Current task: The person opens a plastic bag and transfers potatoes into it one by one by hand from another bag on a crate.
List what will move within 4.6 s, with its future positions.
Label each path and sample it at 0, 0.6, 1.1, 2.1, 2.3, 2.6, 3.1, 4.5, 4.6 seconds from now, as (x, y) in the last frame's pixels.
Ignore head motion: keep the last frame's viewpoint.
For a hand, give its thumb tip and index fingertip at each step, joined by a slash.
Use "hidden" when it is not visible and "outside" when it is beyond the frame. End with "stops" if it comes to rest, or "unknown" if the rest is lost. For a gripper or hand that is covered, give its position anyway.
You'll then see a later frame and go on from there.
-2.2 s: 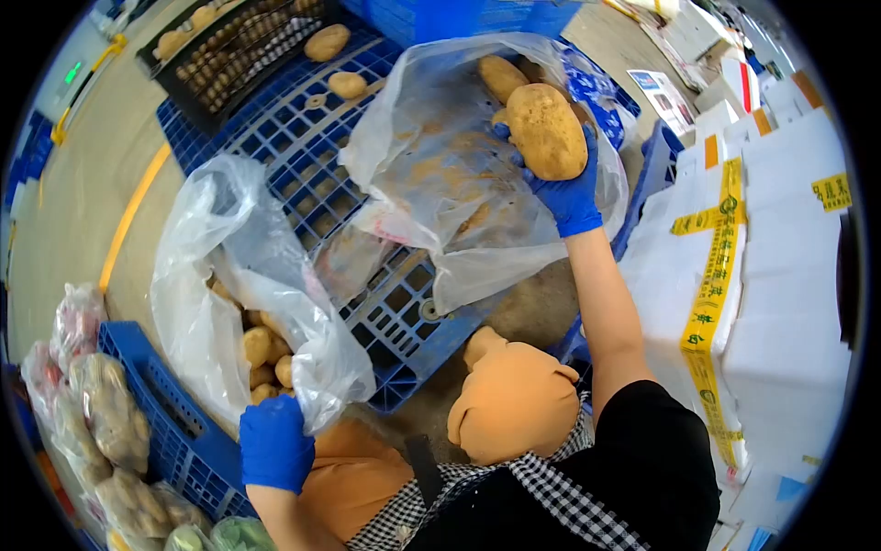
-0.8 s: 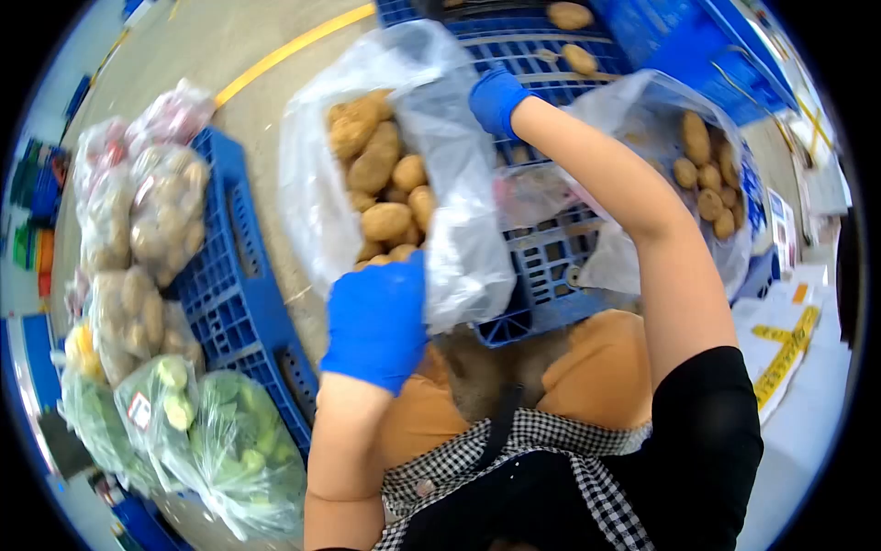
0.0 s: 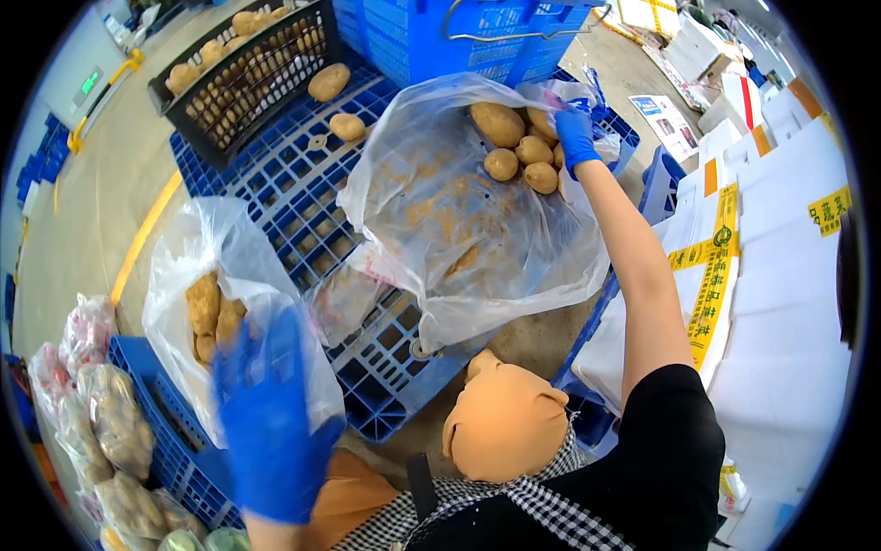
clear plastic bag: (227, 310) (227, 310) (227, 310) (227, 310) (227, 310) (230, 380) (237, 379) (205, 421) (205, 421)
clear plastic bag with blue tape: (475, 207) (383, 257) (359, 271) (359, 316) stops
large oblong potato: (497, 124) (429, 166) (388, 164) (425, 208) (380, 213) (239, 240) (195, 343) stops
round potato: hidden hidden (332, 313) (327, 322) (327, 322) (327, 322) (327, 322) (287, 306) (256, 317)
left hand: (343, 414)/(319, 327) (346, 375)/(344, 371) (374, 414)/(371, 407) (287, 448)/(250, 425) (307, 470)/(268, 431) (300, 488)/(252, 420) (268, 501)/(237, 491) (286, 321)/(295, 268) (256, 343)/(268, 275)
right hand: (557, 110)/(557, 108) (455, 119)/(444, 124) (440, 65)/(442, 57) (396, 224)/(356, 209) (317, 263)/(288, 235) (182, 292)/(161, 312) (262, 397)/(261, 377) (386, 280)/(373, 252) (385, 277)/(376, 255)

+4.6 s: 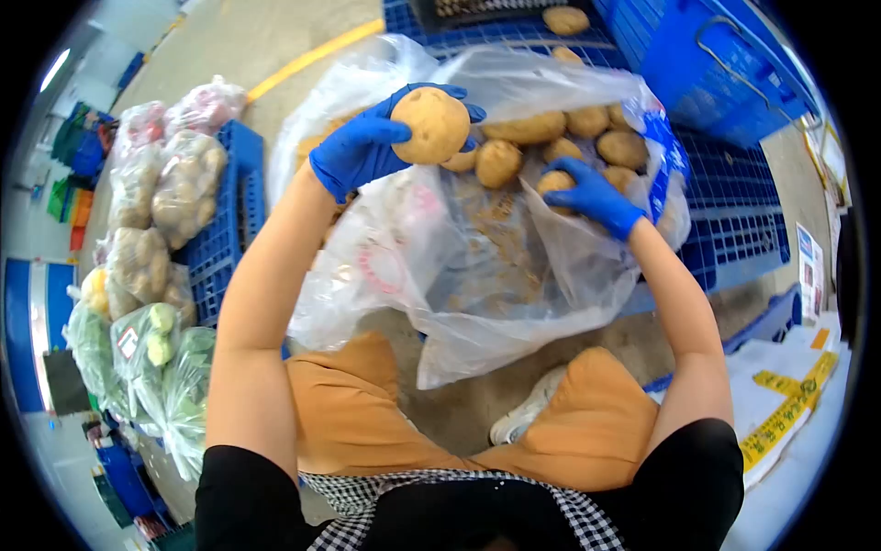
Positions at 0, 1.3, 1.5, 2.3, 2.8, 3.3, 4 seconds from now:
clear plastic bag: (317, 152) (317, 152) (317, 152) (317, 152) (317, 152) (276, 213) (300, 188)
round potato: (429, 124) (288, 204) (288, 204) (288, 204) (288, 204) (288, 204) hidden
blemished potato: (498, 163) (489, 174) (494, 172) (421, 152) (313, 176) hidden hidden
long potato: (524, 127) (524, 127) (524, 127) (513, 132) (506, 136) (483, 147) hidden
left hand: (421, 136)/(464, 102) (390, 118)/(398, 101) (437, 143)/(454, 121) (424, 180)/(421, 104) (310, 161)/(321, 146) (287, 148)/(281, 115) (281, 110)/(270, 100)
right hand: (548, 197)/(549, 175) (496, 171)/(487, 144) (493, 180)/(501, 159) (436, 101)/(421, 144) (483, 152)/(476, 132) (436, 128)/(428, 142) (535, 120)/(520, 97)

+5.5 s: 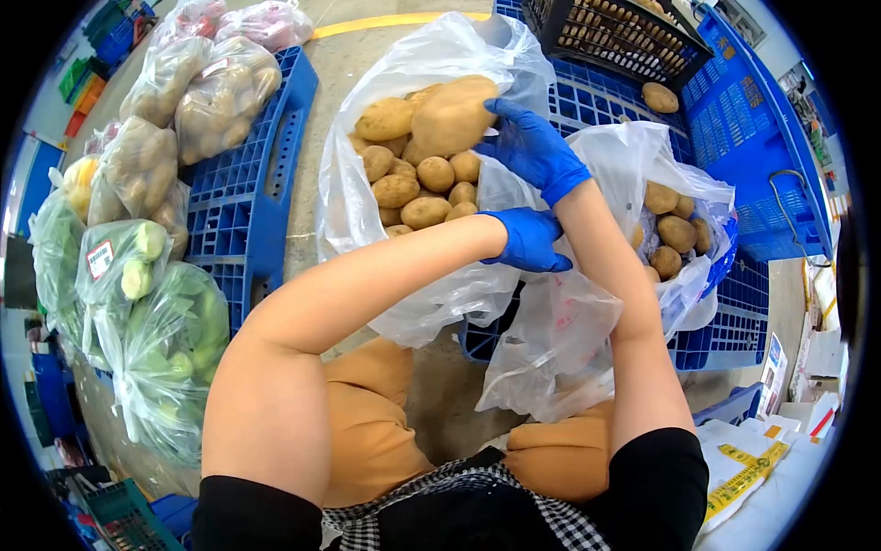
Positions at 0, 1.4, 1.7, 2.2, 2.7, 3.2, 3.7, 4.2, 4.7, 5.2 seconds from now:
clear plastic bag: (420, 172) (437, 176) (421, 176) (408, 167) (413, 176) (411, 180) (457, 145) (469, 143) (406, 167) (439, 138)
clear plastic bag with blue tape: (619, 269) (597, 274) (591, 268) (578, 250) (586, 259) (571, 257) (583, 251) (600, 246) (590, 247) (581, 244)
large rough potato: (452, 116) (417, 133) (417, 133) (412, 138) stops
large oval potato: (659, 197) (659, 197) (659, 197) (659, 197) (659, 197) (659, 197) (660, 195) (661, 193) (511, 163) hidden
left hand: (567, 266)/(563, 229) (445, 296)/(447, 283) (462, 301)/(464, 293) (450, 302)/(451, 294) (446, 301)/(452, 293) (446, 300)/(454, 291) (450, 300)/(463, 284) (449, 297)/(457, 283) (448, 301)/(452, 293) (415, 289)/(435, 264)
right hand: (502, 100)/(478, 95) (527, 146)/(509, 110) (458, 195)/(462, 173) (410, 136)/(427, 127) (446, 119)/(440, 127) (551, 218)/(560, 227) (651, 175)/(650, 157) (659, 178)/(659, 170) (560, 128)/(508, 123) (657, 229)/(647, 232)

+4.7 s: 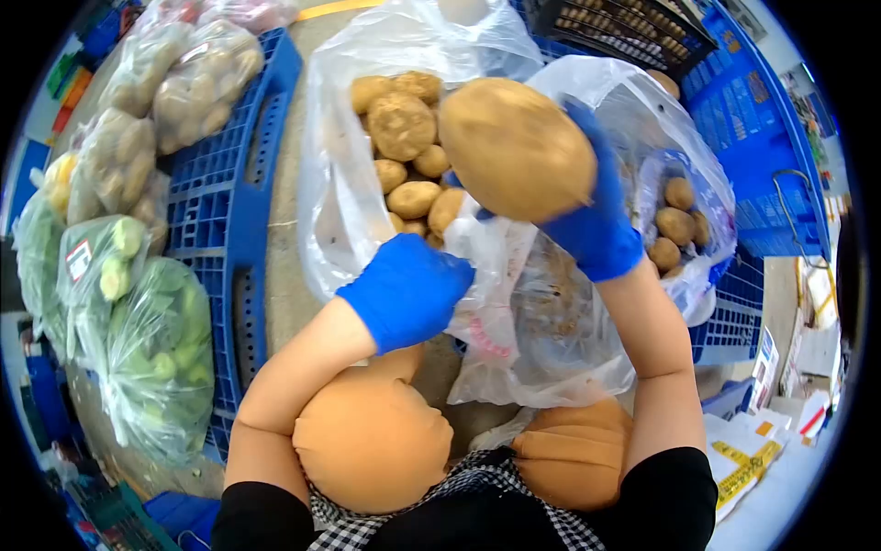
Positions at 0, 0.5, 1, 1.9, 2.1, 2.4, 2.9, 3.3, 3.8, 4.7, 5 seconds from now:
clear plastic bag: (392, 152) (416, 120) (442, 120) (412, 126) (436, 123) (385, 149) (361, 164) (377, 152) (390, 137) (354, 157) (359, 166)
clear plastic bag with blue tape: (592, 241) (587, 236) (597, 246) (580, 249) (593, 250) (576, 237) (550, 236) (564, 229) (581, 241) (567, 237) (568, 238)
round pale potato: (644, 271) (644, 271) (644, 271) (644, 271) (638, 275) (646, 266) (439, 139) (403, 139) (371, 140) stops
large oval potato: hidden hidden (678, 276) (678, 276) (678, 276) (678, 276) (678, 276) (670, 276) (675, 284) (384, 138) (389, 192)
left hand: (438, 299)/(443, 290) (402, 288)/(424, 260) (417, 292)/(451, 260) (408, 299)/(435, 273) (410, 300)/(445, 270) (416, 295)/(430, 281) (416, 290)/(418, 289) (415, 286)/(420, 286) (418, 298)/(438, 279) (430, 301)/(425, 301) (420, 305)/(417, 305)
right hand: (568, 111)/(507, 104) (661, 223)/(650, 225) (656, 249)/(673, 230) (651, 210)/(639, 196) (645, 274)/(643, 250) (634, 268)/(641, 254) (595, 119)/(567, 109) (660, 288)/(678, 257) (676, 275)/(685, 257) (406, 185)/(388, 83) (420, 211)/(415, 171)

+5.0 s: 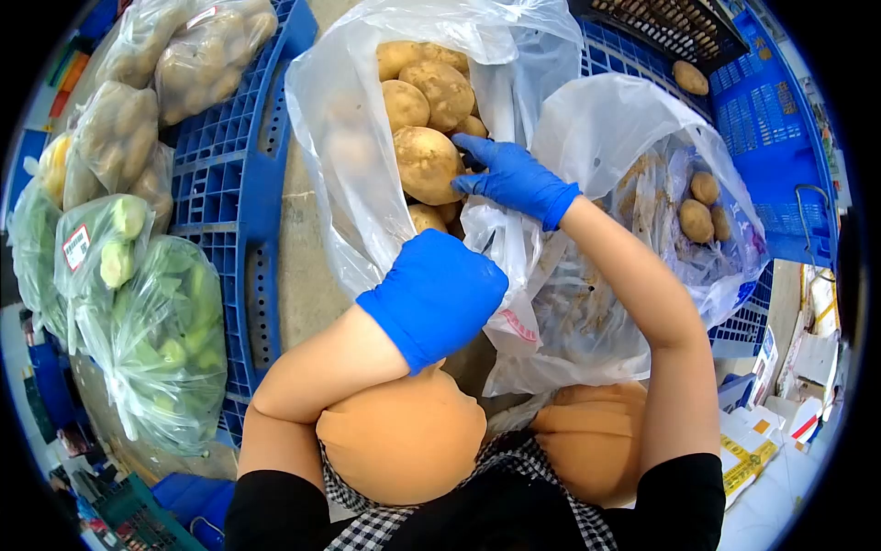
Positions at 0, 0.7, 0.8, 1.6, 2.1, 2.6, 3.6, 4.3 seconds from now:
clear plastic bag: (406, 138) (506, 99) (514, 93) (411, 119) (469, 93) (511, 87) (484, 85) (504, 90)
clear plastic bag with blue tape: (626, 234) (619, 244) (665, 247) (621, 234) (641, 235) (661, 235) (645, 229) (650, 242)
oval potato: (695, 220) (695, 220) (695, 220) (596, 90) (531, 123) hidden hidden hidden
small oval potato: (703, 187) (703, 187) (703, 187) (703, 187) (703, 187) (704, 179) (452, 119) (452, 119)
left hand: (470, 293)/(466, 293) (472, 284)/(511, 248) (476, 283)/(517, 244) (470, 279)/(494, 257) (461, 300)/(494, 266) (473, 293)/(511, 253) (468, 293)/(499, 265) (492, 285)/(520, 260)
right hand: (461, 188)/(455, 145) (738, 204)/(743, 180) (712, 220)/(715, 190) (627, 73)/(565, 75) (694, 236)/(681, 231) (703, 186)/(712, 171) (702, 217)/(698, 209) (736, 218)/(717, 207)

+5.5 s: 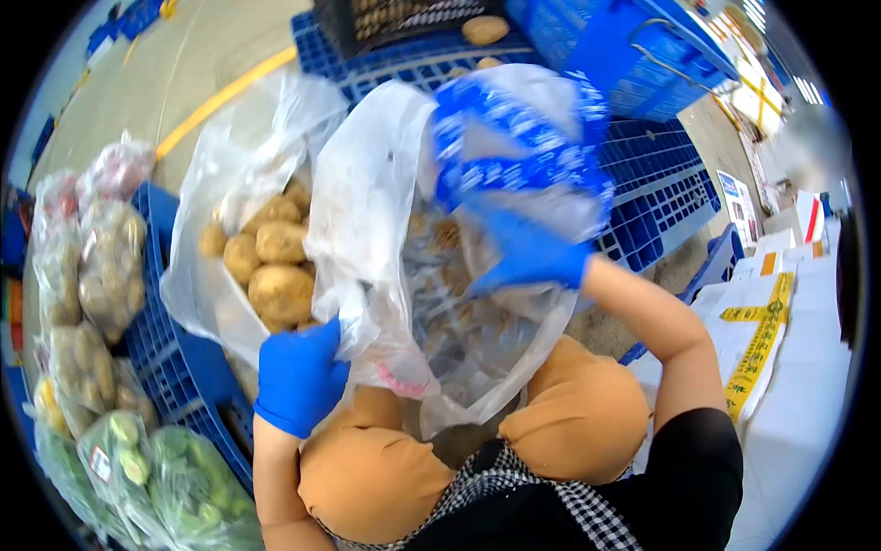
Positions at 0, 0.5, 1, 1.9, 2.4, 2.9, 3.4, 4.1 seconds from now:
clear plastic bag: (255, 220) (222, 266) (223, 261) (242, 292) (245, 274) (230, 298) (255, 273) (221, 222)
clear plastic bag with blue tape: (454, 241) (460, 226) (421, 225) (632, 148) stops
large oval potato: (281, 293) (281, 293) (281, 293) (281, 293) (281, 293) (281, 293) (274, 293) (262, 283)
small oval potato: (281, 241) (281, 241) (281, 241) (281, 241) (281, 241) (281, 241) (275, 241) (259, 232)
small oval potato: (211, 241) (211, 241) (211, 241) (211, 241) (193, 235) (215, 214) (268, 154) hidden
left hand: (340, 363)/(342, 336) (357, 333)/(357, 319) (385, 332)/(364, 310) (342, 389)/(339, 373) (343, 388)/(349, 372) (306, 404)/(297, 393) (289, 438)/(285, 432) (313, 392)/(308, 380)
right hand: (485, 283)/(473, 205) (496, 241)/(464, 220) (402, 289)/(392, 275) (212, 274)/(202, 264) (184, 257)/(187, 248) (220, 192)/(227, 174) (304, 85)/(290, 64) (254, 104)/(248, 99)

